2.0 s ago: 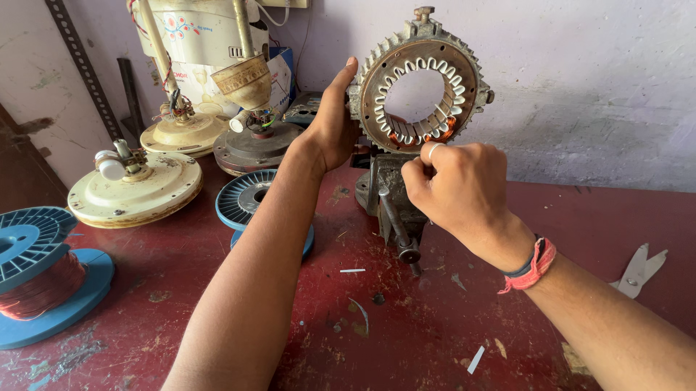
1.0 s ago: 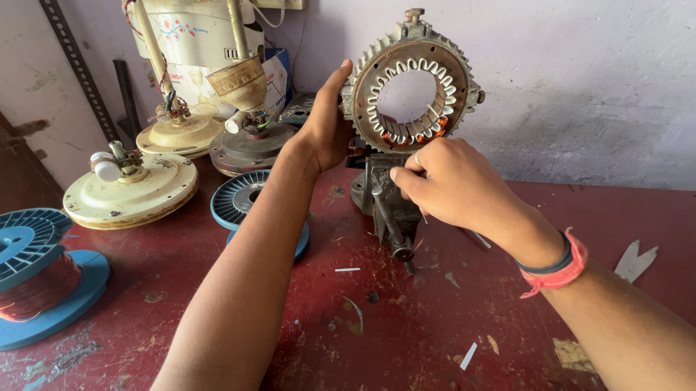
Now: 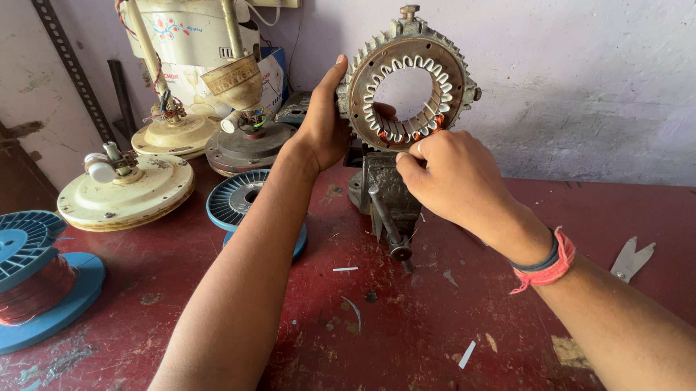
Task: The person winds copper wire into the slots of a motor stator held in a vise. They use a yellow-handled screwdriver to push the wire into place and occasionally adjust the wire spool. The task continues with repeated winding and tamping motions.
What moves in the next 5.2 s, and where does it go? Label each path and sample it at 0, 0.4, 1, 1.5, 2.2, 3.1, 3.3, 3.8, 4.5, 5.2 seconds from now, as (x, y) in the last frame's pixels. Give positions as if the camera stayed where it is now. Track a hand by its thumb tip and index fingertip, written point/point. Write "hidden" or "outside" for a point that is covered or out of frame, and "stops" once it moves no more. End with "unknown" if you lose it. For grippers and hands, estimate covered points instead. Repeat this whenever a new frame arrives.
thin copper wire strand: (413, 143) (413, 145) (408, 147) (407, 146) (396, 297) (401, 169) (396, 173) (395, 188) (394, 197) (396, 201)
left hand: (342, 57)/(389, 83) (359, 103)/(374, 81) (395, 145)/(395, 117) (391, 148)/(384, 109) (393, 147)/(384, 104) (393, 149)/(390, 116) (395, 150)/(393, 120) (387, 137)/(387, 115) (384, 142)/(369, 120) (380, 145)/(383, 128)
right hand: (403, 157)/(427, 180) (411, 165)/(432, 187) (413, 165)/(431, 187) (405, 168)/(422, 189) (385, 249)/(417, 262) (432, 124)/(457, 152) (417, 154)/(460, 178) (403, 144)/(406, 112) (403, 145)/(401, 117) (408, 149)/(402, 112)

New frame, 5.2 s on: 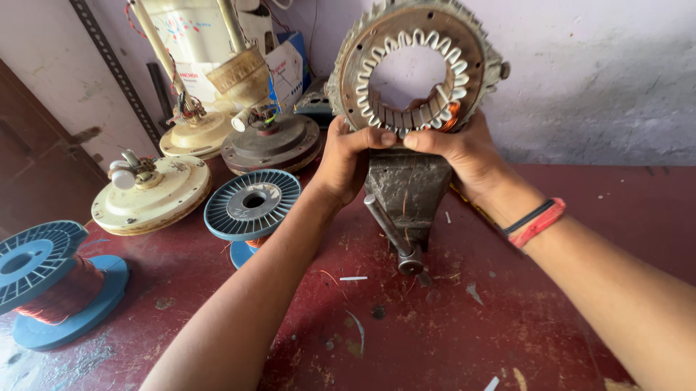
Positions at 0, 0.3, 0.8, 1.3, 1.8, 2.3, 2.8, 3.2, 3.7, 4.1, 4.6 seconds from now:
thin copper wire strand: (405, 201) (410, 194) (412, 183) (410, 189) (411, 188) (408, 175) (396, 164) (410, 156) (407, 154) (355, 236) (375, 261)
left hand: (385, 137)/(390, 117) (389, 139)/(389, 113) (392, 139)/(383, 107) (390, 139)/(378, 107) (392, 138)/(377, 114) (392, 139)/(378, 107) stops
right hand: (411, 143)/(411, 96) (419, 141)/(417, 92) (415, 140)/(428, 84) (413, 145)/(417, 90) (414, 147)/(413, 102) (524, 142)/(510, 111) (407, 189)/(397, 166) (425, 167)/(409, 155) (422, 159)/(413, 154) (367, 243)/(356, 230) (387, 306)/(322, 267)

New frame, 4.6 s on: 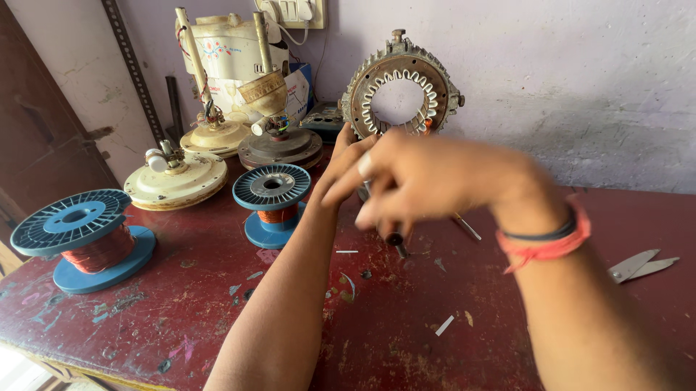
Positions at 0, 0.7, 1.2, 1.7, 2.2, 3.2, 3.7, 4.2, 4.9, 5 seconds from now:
thin copper wire strand: (364, 223) (365, 198) (356, 260) (373, 242) (380, 228) (405, 143) (408, 147) (400, 103) (396, 134) (394, 134)
left hand: (379, 138)/(373, 118) (379, 135)/(374, 117) (385, 139)/(381, 116) (355, 172)/(380, 135) (389, 168)/(400, 151) (382, 140)/(354, 154) (386, 137)/(370, 116) (370, 119)/(377, 105) (303, 76)/(375, 80) (306, 74)/(376, 75)
right hand: (373, 222)/(332, 203) (371, 194)/(373, 192) (365, 268)/(347, 256) (431, 248)/(394, 243) (431, 217)/(404, 220) (440, 139)/(437, 131) (432, 148)/(430, 136) (420, 150)/(422, 128) (409, 140)/(415, 116) (408, 140)/(414, 116)

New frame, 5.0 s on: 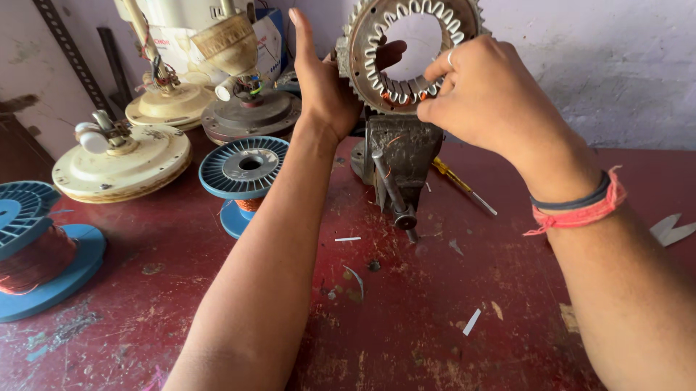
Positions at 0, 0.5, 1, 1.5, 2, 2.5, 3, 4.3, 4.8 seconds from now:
thin copper wire strand: (409, 100) (401, 105) (397, 105) (390, 109) (388, 112) (389, 113) (393, 135) (407, 156) (405, 185)
left hand: (289, 20)/(378, 22) (295, 18)/(372, 31) (303, 12)/(380, 35) (307, 18)/(382, 54) (315, 31)/(373, 69) (334, 85)/(357, 74) (349, 105)/(366, 84) (388, 98)/(389, 87) (391, 114)/(394, 93)
right hand: (429, 107)/(434, 76) (412, 121)/(412, 86) (404, 121)/(403, 89) (401, 129)/(398, 108) (398, 140)/(393, 114) (402, 146)/(391, 112) (409, 144)/(404, 122) (419, 152)/(408, 156) (417, 187)/(397, 190)

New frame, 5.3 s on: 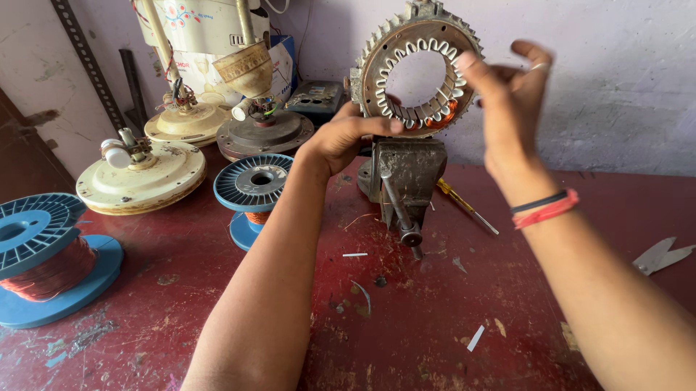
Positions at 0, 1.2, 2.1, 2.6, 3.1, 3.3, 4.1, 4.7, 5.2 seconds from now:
thin copper wire strand: (383, 201) (409, 181) (408, 172) (406, 181) (401, 190) (392, 239) (413, 162) (403, 245) (398, 225)
left hand: (395, 127)/(383, 103) (401, 134)/(401, 112) (398, 130)/(399, 110) (399, 131)/(397, 108) (395, 131)/(394, 97) (394, 128)/(393, 98) (398, 131)/(397, 115) (401, 130)/(390, 87) (389, 166)/(442, 132)
right hand: (461, 60)/(511, 39) (423, 128)/(426, 84) (419, 135)/(418, 96) (460, 153)/(467, 142) (419, 190)/(412, 189) (403, 253)/(411, 250) (419, 165)/(413, 153) (430, 242)/(406, 240) (438, 233)/(416, 233)

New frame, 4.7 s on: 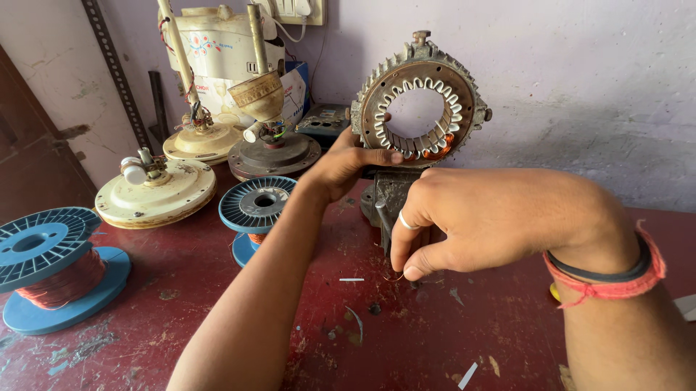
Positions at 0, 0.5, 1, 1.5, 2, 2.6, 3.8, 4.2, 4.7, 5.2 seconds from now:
thin copper wire strand: (394, 274) (386, 255) (362, 198) (402, 162) (413, 174) (404, 189) (401, 196) (411, 167) (425, 176) (414, 141)
left hand: (398, 158)/(391, 114) (382, 195)/(435, 163) (394, 172)/(403, 167) (384, 138)/(358, 136) (404, 151)/(357, 122) (393, 156)/(400, 119) (399, 159)/(400, 125) (396, 154)/(398, 124) stops
right hand: (414, 276)/(393, 271) (423, 267)/(403, 265) (421, 154)/(427, 153) (443, 143)/(438, 138) (440, 151)/(440, 145) (418, 167)/(415, 127) (418, 173)/(413, 145) (413, 162)/(413, 116) (418, 142)/(428, 125) (416, 135)/(415, 114)

